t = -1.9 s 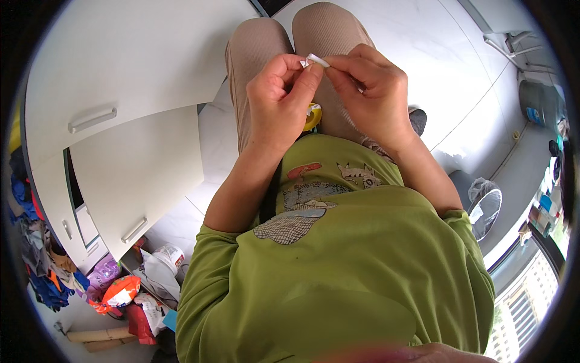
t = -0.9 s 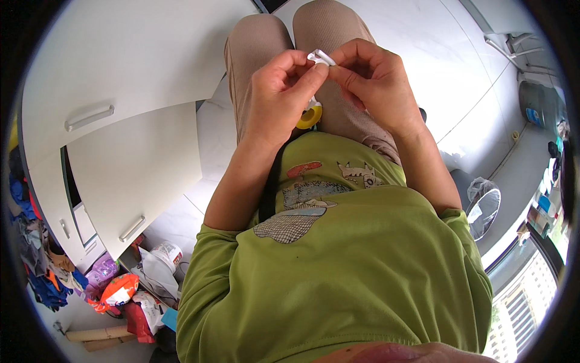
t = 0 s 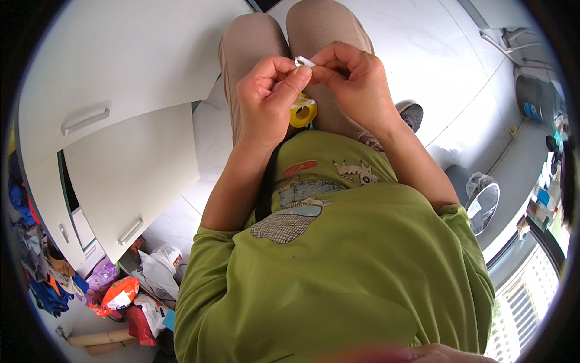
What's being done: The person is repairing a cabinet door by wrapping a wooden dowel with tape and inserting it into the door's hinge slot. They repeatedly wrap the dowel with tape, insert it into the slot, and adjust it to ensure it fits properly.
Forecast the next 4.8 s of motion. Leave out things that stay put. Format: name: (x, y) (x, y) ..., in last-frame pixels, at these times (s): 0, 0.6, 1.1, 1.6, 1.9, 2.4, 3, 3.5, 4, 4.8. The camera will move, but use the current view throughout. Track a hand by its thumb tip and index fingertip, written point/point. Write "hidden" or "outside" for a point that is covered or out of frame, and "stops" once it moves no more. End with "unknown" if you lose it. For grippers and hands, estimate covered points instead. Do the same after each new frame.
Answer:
wooden dowel with taped tip: (314, 65) (322, 60) (320, 59) (318, 59) (318, 58) (296, 56) (280, 49) outside hidden hidden
yellow spool of white tape: (303, 112) (303, 112) (303, 112) (303, 112) (303, 112) (303, 112) (305, 136) (178, 69) hidden hidden
left hand: (304, 72)/(301, 74) (302, 57)/(302, 53) (309, 75)/(309, 73) (301, 71)/(298, 69) (301, 59)/(300, 51) (282, 58)/(282, 63) (301, 134)/(301, 117) (161, 46)/(172, 39) unknown
right hand: (315, 71)/(315, 68) (321, 65)/(323, 64) (319, 63)/(321, 64) (318, 64)/(320, 63) (318, 64)/(320, 63) (301, 64)/(301, 58) (286, 58)/(287, 53) outside unknown

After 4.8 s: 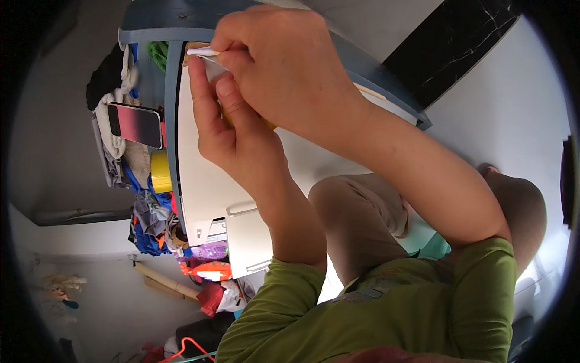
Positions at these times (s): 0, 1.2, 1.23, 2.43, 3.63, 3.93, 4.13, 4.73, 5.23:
wooden dowel with taped tip: (217, 53) (197, 54) (199, 53) (261, 60) (254, 81) (241, 67) (235, 61) (225, 74) (218, 62)
yellow spool of white tape: (249, 118) hidden hidden (244, 95) (232, 120) (226, 120) (223, 120) (215, 120) (217, 118)
left hand: (220, 77)/(194, 61) (230, 83)/(202, 67) (228, 83)/(201, 69) (219, 62)/(221, 61) (222, 94)/(189, 73) (218, 93)/(170, 77) (218, 90)/(159, 74) (209, 87)/(160, 72) (212, 86)/(161, 70)
right hand: (235, 74)/(237, 64) (219, 91)/(224, 66) (218, 91)/(223, 66) (288, 81)/(292, 70) (272, 92)/(269, 87) (256, 81)/(260, 69) (252, 85)/(264, 73) (231, 91)/(246, 86) (228, 91)/(248, 74)

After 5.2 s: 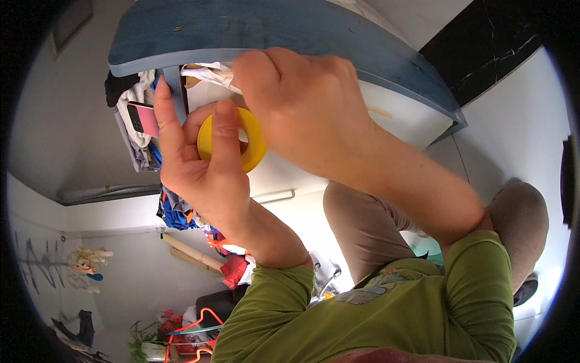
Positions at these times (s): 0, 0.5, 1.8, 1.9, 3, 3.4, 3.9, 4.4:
wooden dowel with taped tip: (229, 77) (233, 84) (258, 87) (258, 86) (261, 85) (274, 98) (315, 151) (387, 229)
yellow spool of white tape: (232, 140) (233, 142) (238, 141) (238, 138) (230, 136) (232, 145) (272, 182) (322, 220)
left hand: (224, 103)/(169, 87) (223, 107)/(168, 88) (205, 111)/(203, 96) (206, 107)/(202, 94) (196, 104)/(204, 95) (221, 112)/(217, 104) (257, 163)/(261, 154) (313, 210)/(320, 194)
right hand: (242, 108)/(264, 89) (246, 110)/(254, 90) (260, 113)/(264, 81) (262, 111)/(264, 80) (299, 93)/(286, 86) (305, 104)/(301, 98) (348, 156)/(343, 157) (398, 244)/(394, 238)

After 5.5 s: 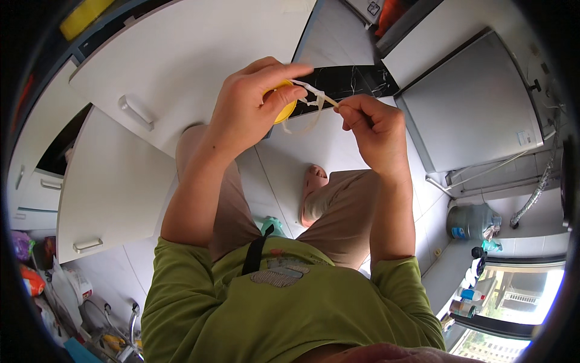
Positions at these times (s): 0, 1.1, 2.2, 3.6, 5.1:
wooden dowel with taped tip: (334, 103) (327, 97) (325, 97) (319, 104) (317, 95)
yellow spool of white tape: (281, 101) (287, 96) (284, 102) (284, 99) (288, 127)
left hand: (296, 83)/(296, 80) (300, 85)/(301, 84) (299, 88)/(295, 87) (283, 76)/(285, 84) (304, 103)/(307, 100)
right hand: (344, 110)/(341, 108) (333, 99)/(330, 100) (329, 101)/(328, 99) (323, 106)/(323, 105) (320, 99)/(318, 100)

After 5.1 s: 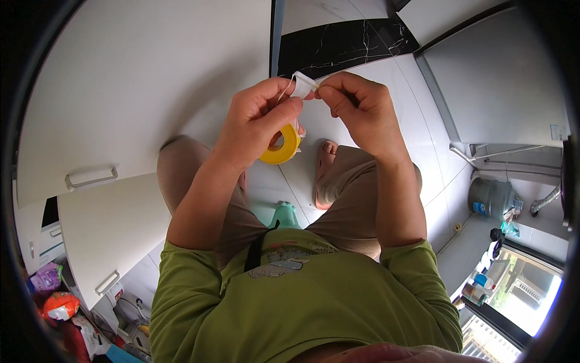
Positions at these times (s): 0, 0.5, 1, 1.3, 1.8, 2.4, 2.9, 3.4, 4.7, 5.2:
wooden dowel with taped tip: (317, 86) (313, 85) (324, 90) (330, 97) (322, 94) (330, 103) (321, 104) (331, 95) (310, 91) (312, 80)
yellow spool of white tape: (278, 142) (278, 146) (284, 144) (297, 155) (302, 166) (292, 154) (295, 148) (284, 146) (293, 168) (295, 168)
left hand: (297, 104)/(303, 96) (300, 108)/(301, 111) (306, 106)/(310, 113) (317, 117)/(321, 126) (321, 125)/(328, 128) (313, 115)/(309, 110) (301, 115)/(302, 105) (301, 108)/(299, 98) (309, 126)/(305, 137) (309, 120)/(307, 138)
right hand: (323, 93)/(320, 94) (317, 93)/(315, 90) (326, 99)/(325, 99) (330, 101)/(330, 100) (326, 102)/(323, 96) (323, 109)/(322, 104) (318, 111)/(321, 107) (323, 104)/(316, 98) (315, 97)/(309, 99) (316, 89)/(312, 85)

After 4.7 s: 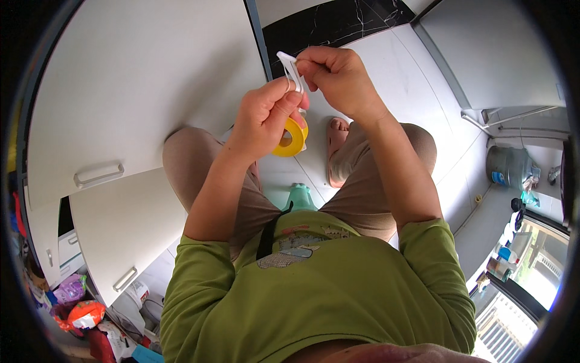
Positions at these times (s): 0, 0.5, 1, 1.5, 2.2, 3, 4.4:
wooden dowel with taped tip: (296, 61) (298, 51) (305, 46) (283, 63) (289, 49) (318, 35) (290, 26)
yellow spool of white tape: (288, 136) (291, 136) (285, 117) (277, 111) (268, 106) (260, 113) (260, 81)
left hand: (298, 92)/(297, 105) (297, 86)/(299, 106) (276, 73)/(288, 76) (255, 63)/(266, 74) (247, 64)/(258, 68) (266, 69)/(251, 48) (278, 34)/(274, 36)
right hand: (303, 65)/(297, 69) (304, 59)/(299, 56) (307, 50)/(297, 60) (288, 68)/(284, 70) (294, 55)/(289, 56) (323, 40)/(313, 49) (297, 35)/(296, 31)

